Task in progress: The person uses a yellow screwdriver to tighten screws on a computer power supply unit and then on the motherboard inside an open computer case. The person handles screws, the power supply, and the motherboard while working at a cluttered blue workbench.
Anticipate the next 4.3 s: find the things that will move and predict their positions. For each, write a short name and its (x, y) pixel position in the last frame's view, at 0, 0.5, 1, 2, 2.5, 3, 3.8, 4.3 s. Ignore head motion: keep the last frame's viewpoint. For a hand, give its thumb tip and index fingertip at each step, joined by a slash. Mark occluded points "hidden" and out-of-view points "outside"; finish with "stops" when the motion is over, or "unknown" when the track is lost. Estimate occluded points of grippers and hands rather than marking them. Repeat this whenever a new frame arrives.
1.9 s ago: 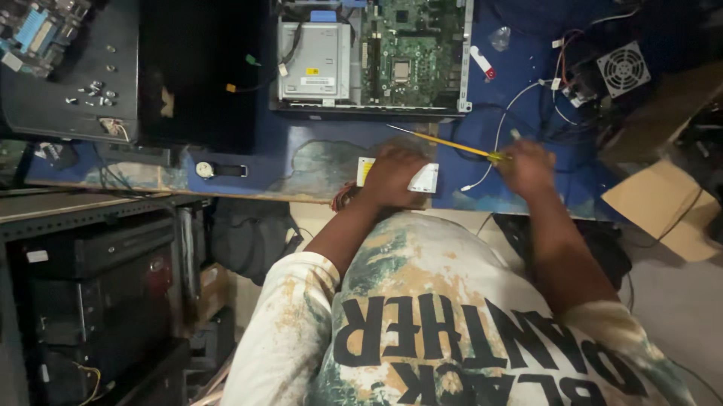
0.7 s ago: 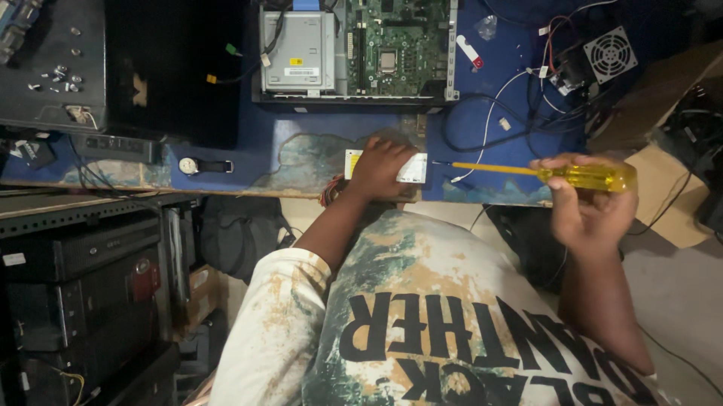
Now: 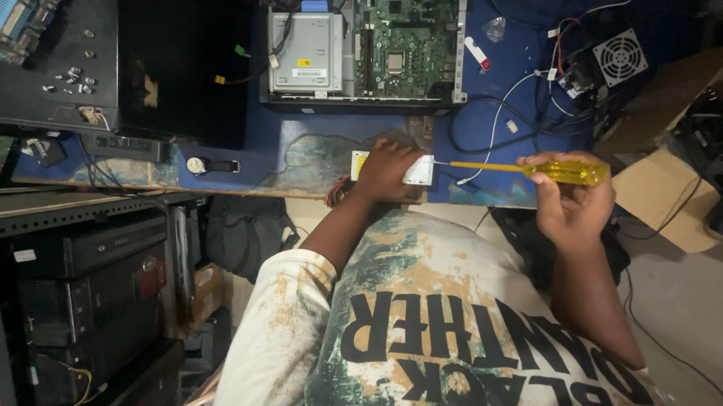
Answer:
yellow screwdriver: (521, 168) (519, 170) (522, 169) (533, 163) (525, 168) (492, 180) (462, 164) (432, 162)
left hand: (419, 190)/(423, 154) (416, 190)/(426, 154) (421, 187)/(432, 162) (417, 187)/(433, 162) (419, 186)/(428, 152) (422, 187)/(426, 152) (403, 187)/(409, 146) (391, 182)/(402, 149)
right hand: (538, 174)/(558, 161) (537, 172)/(557, 159) (538, 172)/(559, 160) (558, 165)/(577, 156) (541, 171)/(565, 163) (484, 194)/(524, 182) (484, 178)/(505, 166) (467, 168)/(465, 160)

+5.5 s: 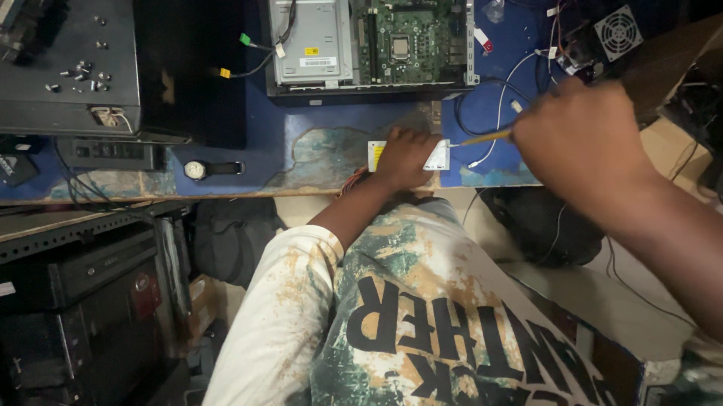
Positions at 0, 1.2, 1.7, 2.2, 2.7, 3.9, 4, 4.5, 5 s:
yellow screwdriver: (504, 134) (516, 127) (518, 128) (518, 128) (523, 138) (516, 147) (516, 147) (520, 147) (512, 152)
right hand: (538, 146)/(551, 146) (533, 135)/(546, 112) (539, 141)/(562, 125) (543, 137)/(574, 127) (548, 141)/(580, 138) (530, 159)/(565, 148) (536, 155)/(550, 134) (546, 163)/(558, 137) (526, 159)/(559, 162)

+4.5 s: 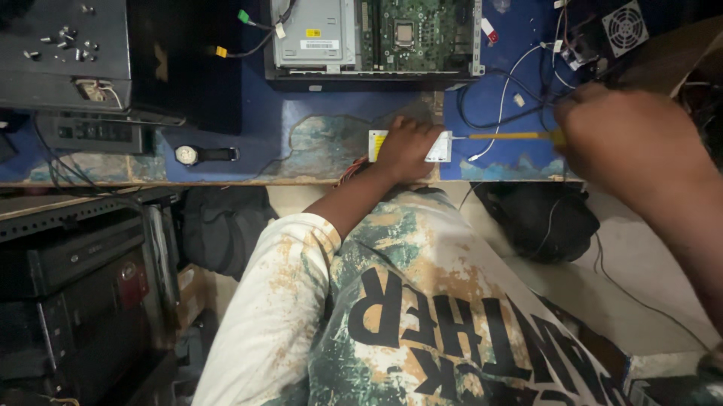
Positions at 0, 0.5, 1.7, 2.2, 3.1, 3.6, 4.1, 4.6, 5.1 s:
yellow screwdriver: (535, 135) (526, 141) (480, 145) (500, 143) (458, 144) (438, 141) (436, 133) (448, 134) (448, 134)
left hand: (435, 162)/(442, 129) (432, 163)/(445, 130) (387, 157)/(373, 113) (391, 139)/(378, 139) (383, 125)/(369, 109) (300, 125)/(288, 129) (26, 62)/(15, 48) (5, 11)/outside outside
right hand: (563, 152)/(577, 126) (541, 148)/(575, 152) (478, 194)/(485, 214) (483, 188)/(489, 206) (457, 194)/(470, 213) (447, 192)/(455, 205) (443, 185)/(454, 201) (453, 186)/(459, 202) (452, 186)/(456, 203)

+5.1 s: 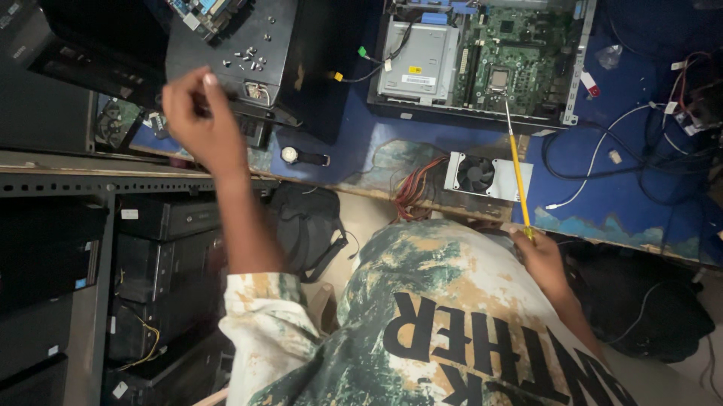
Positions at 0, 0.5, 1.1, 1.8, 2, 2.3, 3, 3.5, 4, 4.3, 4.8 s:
yellow screwdriver: (520, 182) (486, 192) (484, 210) (488, 197) (498, 203) (496, 222) (499, 217) (508, 220) (535, 219) (534, 230) (546, 248)
small screw: hidden hidden hidden hidden hidden (422, 145) (441, 140) (444, 136) (433, 123) (431, 126) (447, 142)
left hand: (211, 77)/(212, 72) (378, 168)/(378, 165) (216, 90)/(211, 81) (279, 109)/(284, 110) (354, 125)/(363, 124) (404, 134)/(409, 134) (436, 138)/(444, 138) (446, 139)/(454, 140) (430, 130)/(435, 123) (427, 135)/(434, 130) (441, 147)/(449, 146)
right hand: (515, 232)/(517, 249) (497, 236)/(501, 247) (491, 245)/(488, 247) (507, 237)/(511, 256) (523, 244)/(527, 265) (524, 257)/(533, 274) (534, 256)/(534, 276) (549, 262)/(544, 284) (643, 300)/(603, 281) (601, 325)/(591, 304) (593, 365)/(574, 318)

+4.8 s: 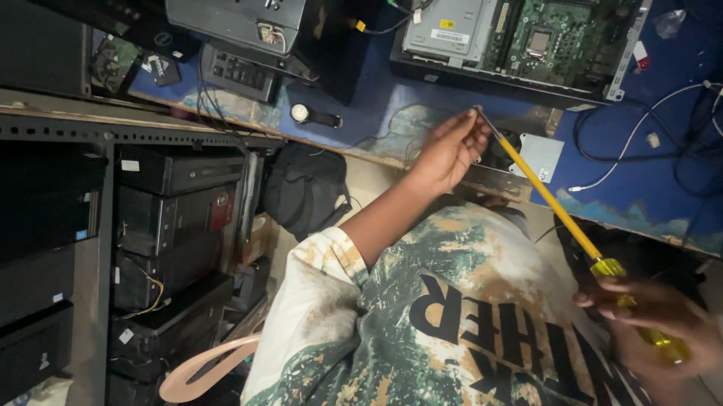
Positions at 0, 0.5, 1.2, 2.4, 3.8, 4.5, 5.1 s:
yellow screwdriver: (576, 232) (618, 232) (667, 221) (673, 198) (658, 199) (656, 201) (661, 197)
small screw: (478, 108) (525, 129) hidden hidden hidden hidden hidden
left hand: (470, 114)/(479, 113) (488, 151)/(487, 135) (581, 191)/(595, 191) (587, 181)/(596, 183) (633, 208)/(646, 193) (644, 213)/(686, 195) (653, 210)/(706, 180)
right hand: (610, 355)/(599, 308) (637, 294)/(651, 282) (673, 244)/(705, 227) (661, 210)/(697, 196) (680, 208)/outside (670, 227)/(718, 208) (712, 241)/outside

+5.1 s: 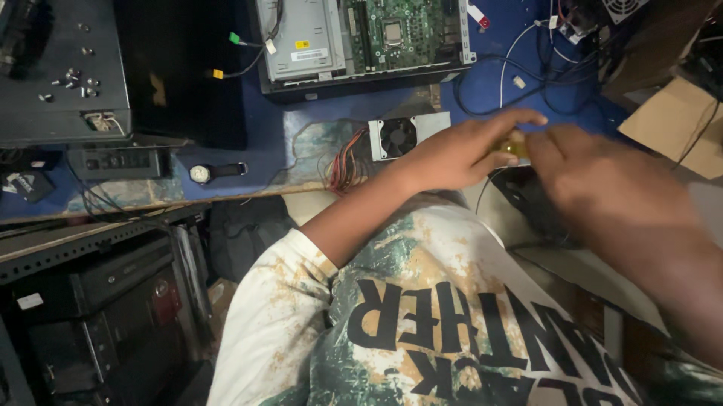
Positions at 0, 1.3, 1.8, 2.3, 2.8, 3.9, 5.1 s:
yellow screwdriver: (511, 147) (501, 136) (489, 144) (509, 150) (428, 109) (402, 114) (384, 127)
square metal fan grille: (625, 6) (625, 6) (625, 6) (625, 6) (625, 6) outside (454, 151)
left hand: (513, 157)/(538, 119) (384, 163)/(384, 107) (384, 161)/(385, 108) (388, 159)/(385, 105) (452, 112)/(463, 98) (420, 121)/(421, 121) (425, 137)/(429, 124)
right hand: (554, 171)/(555, 140) (525, 140)/(548, 144) (530, 155)/(534, 158) (527, 164)/(547, 169) (480, 148)/(477, 150) outside (494, 116)/(501, 113)

